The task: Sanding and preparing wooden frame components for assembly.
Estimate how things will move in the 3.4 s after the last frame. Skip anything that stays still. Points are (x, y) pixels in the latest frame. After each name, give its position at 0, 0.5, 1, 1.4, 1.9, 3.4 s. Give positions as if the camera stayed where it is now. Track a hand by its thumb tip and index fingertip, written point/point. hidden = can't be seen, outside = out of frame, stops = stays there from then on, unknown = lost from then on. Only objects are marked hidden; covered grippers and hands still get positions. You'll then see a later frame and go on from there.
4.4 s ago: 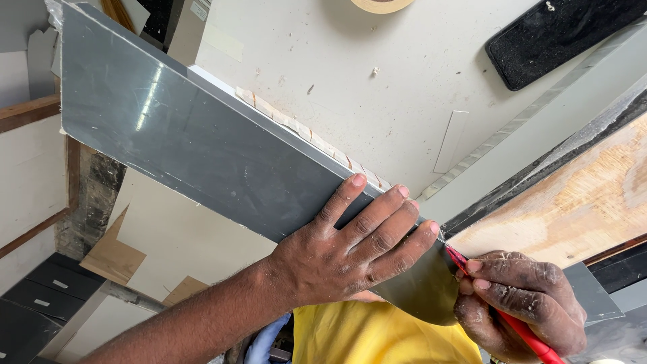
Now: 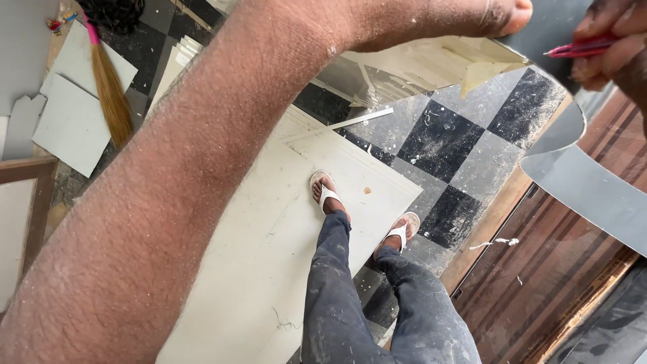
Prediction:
long gray laminate strip: (551, 30) (546, 37) (543, 35) (544, 33) (549, 32) outside
red pen: hidden (583, 59) (578, 62) (579, 58) (586, 59) outside
left hand: (505, 34)/(468, 18) (500, 46)/(456, 17) (501, 41)/(440, 13) (504, 41)/(434, 8) (513, 35)/(436, 7) outside

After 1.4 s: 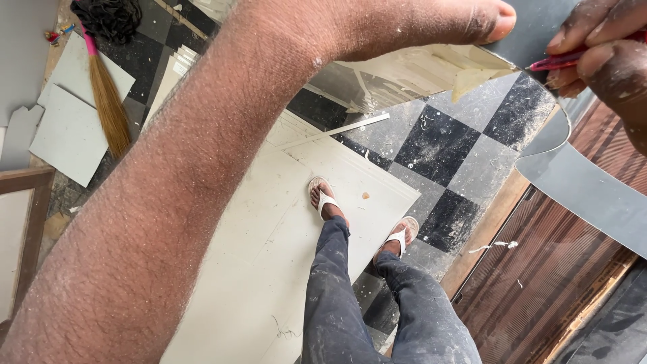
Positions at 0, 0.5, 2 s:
long gray laminate strip: (532, 35) (536, 34) outside
red pen: (568, 60) (574, 60) outside
left hand: (493, 43)/(425, 13) (501, 38)/(428, 12) outside
right hand: (594, 56)/(580, 47) (600, 56)/(589, 39) outside

